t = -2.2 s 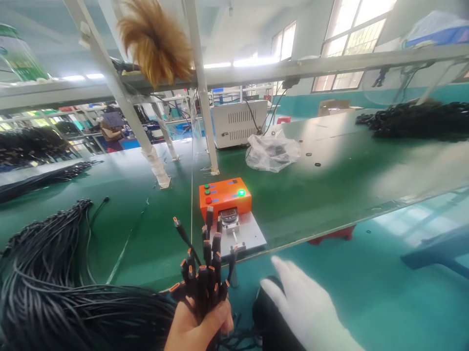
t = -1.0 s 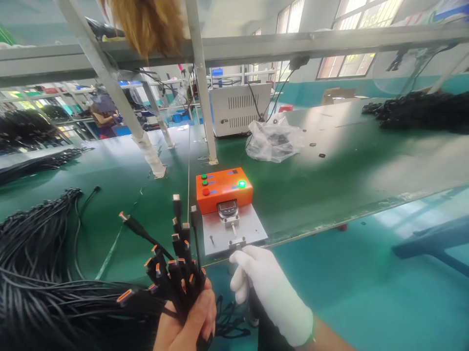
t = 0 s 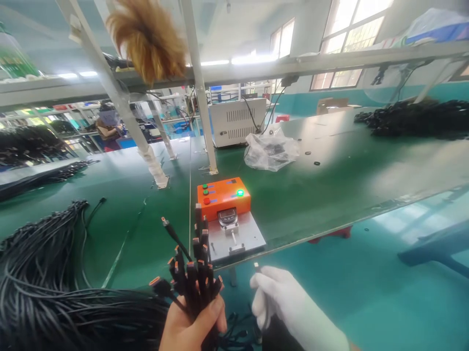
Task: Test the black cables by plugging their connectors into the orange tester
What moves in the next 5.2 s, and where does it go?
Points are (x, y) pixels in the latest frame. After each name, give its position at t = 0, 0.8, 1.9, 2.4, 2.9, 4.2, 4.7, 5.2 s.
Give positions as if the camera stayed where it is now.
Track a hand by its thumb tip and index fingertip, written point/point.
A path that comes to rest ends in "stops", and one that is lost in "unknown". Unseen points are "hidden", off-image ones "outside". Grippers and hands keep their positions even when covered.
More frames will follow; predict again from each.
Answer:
bundle of black cables: hidden (177, 281) (191, 283) hidden hidden (179, 284) (183, 286) (186, 287)
black cable: hidden (247, 260) (239, 255) (239, 254) (261, 286) hidden hidden hidden
right hand: (252, 274)/(252, 289) (241, 261)/(238, 261) (236, 260)/(237, 269) (235, 260)/(236, 267) (256, 299)/(260, 309) (237, 258)/(240, 267) (235, 253)/(237, 262) (236, 257)/(239, 266)

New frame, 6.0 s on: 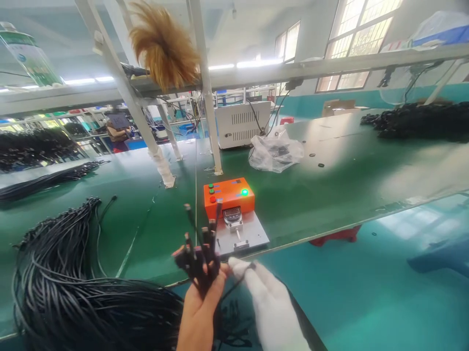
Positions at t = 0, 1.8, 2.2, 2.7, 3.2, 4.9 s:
black cable: hidden hidden hidden hidden (244, 253) (274, 270)
left hand: (222, 270)/(225, 268) (222, 283)/(220, 283) (231, 289)/(227, 290) unknown
right hand: (244, 264)/(234, 262) (255, 266)/(248, 283) (255, 275)/(250, 262) unknown

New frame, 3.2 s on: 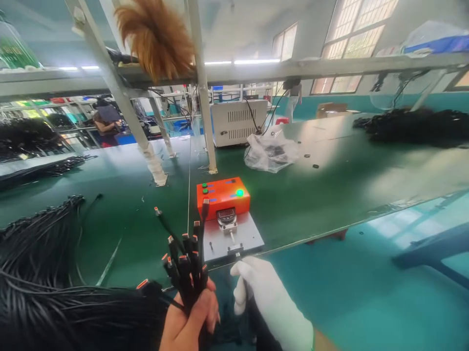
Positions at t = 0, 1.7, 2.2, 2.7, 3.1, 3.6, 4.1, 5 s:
bundle of black cables: (187, 279) (198, 285) (195, 284) (192, 284) (190, 283) (188, 282) (186, 280) (217, 285)
black cable: (239, 258) (269, 275) hidden hidden hidden hidden hidden hidden
black cable: hidden hidden hidden (245, 265) (239, 257) (239, 255) (238, 254) hidden
left hand: (209, 285)/(210, 288) (222, 297)/(219, 293) unknown
right hand: (240, 261)/(236, 273) (263, 280)/(265, 285) (221, 288)/(220, 281) (245, 267)/(248, 280) (237, 258)/(241, 273) (235, 255)/(237, 271) (234, 254)/(236, 270) (260, 235)/(249, 244)

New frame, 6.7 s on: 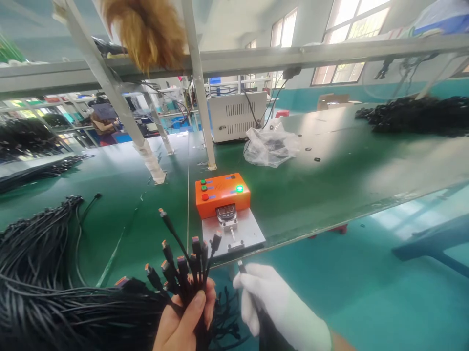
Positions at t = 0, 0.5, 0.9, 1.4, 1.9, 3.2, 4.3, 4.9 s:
bundle of black cables: (185, 285) (203, 292) (167, 285) (176, 284) (176, 285) (179, 288) hidden (210, 295)
black cable: hidden (235, 258) (244, 255) (238, 253) (237, 252) hidden hidden hidden
left hand: (207, 289)/(208, 284) (227, 298)/(226, 300) (198, 279)/(202, 283) (203, 279)/(203, 283) (202, 280)/(202, 284) (204, 284)/(207, 288) unknown
right hand: (240, 272)/(234, 285) (240, 257)/(225, 247) (243, 257)/(235, 269) (238, 253)/(229, 264) (235, 250)/(228, 259) (239, 259)/(233, 270) (239, 257)/(232, 269) (239, 268)/(226, 269)

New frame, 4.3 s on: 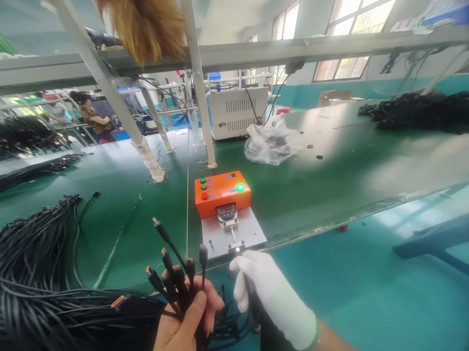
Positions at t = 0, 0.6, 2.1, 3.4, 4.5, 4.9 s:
bundle of black cables: hidden (210, 298) (188, 290) (174, 291) (194, 289) (203, 296)
black cable: hidden (247, 267) (238, 253) hidden hidden hidden
black cable: hidden hidden hidden (239, 256) (259, 278) hidden
black cable: hidden hidden hidden (183, 219) (225, 228) (259, 236)
right hand: (240, 258)/(233, 270) (240, 272)/(227, 273) (235, 253)/(229, 263) (239, 254)/(233, 268) (257, 283)/(259, 302) (275, 254)/(258, 244)

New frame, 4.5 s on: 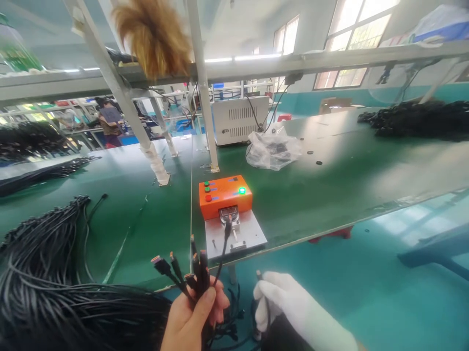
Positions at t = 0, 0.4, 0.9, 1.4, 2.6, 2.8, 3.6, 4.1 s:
bundle of black cables: (199, 283) (207, 290) (199, 282) (198, 287) (195, 284) (193, 282) (207, 291) (190, 286)
black cable: hidden hidden hidden (258, 276) (242, 250) (242, 250) hidden hidden
black cable: (228, 228) (260, 236) (250, 222) (250, 229) (245, 232) (241, 227) (268, 241) (243, 253)
left hand: (216, 283)/(218, 286) (227, 290)/(227, 291) (220, 289)/(219, 287) (218, 287)/(219, 286) (216, 285)/(216, 284) (212, 282)/(213, 282) (226, 291)/(232, 299) (213, 286)/(219, 298)
right hand: (258, 281)/(260, 300) (273, 249)/(258, 241) (270, 291)/(268, 312) (253, 275)/(256, 289) (237, 248)/(239, 265) (235, 249)/(237, 264) (262, 248)/(251, 257) (243, 254)/(235, 263)

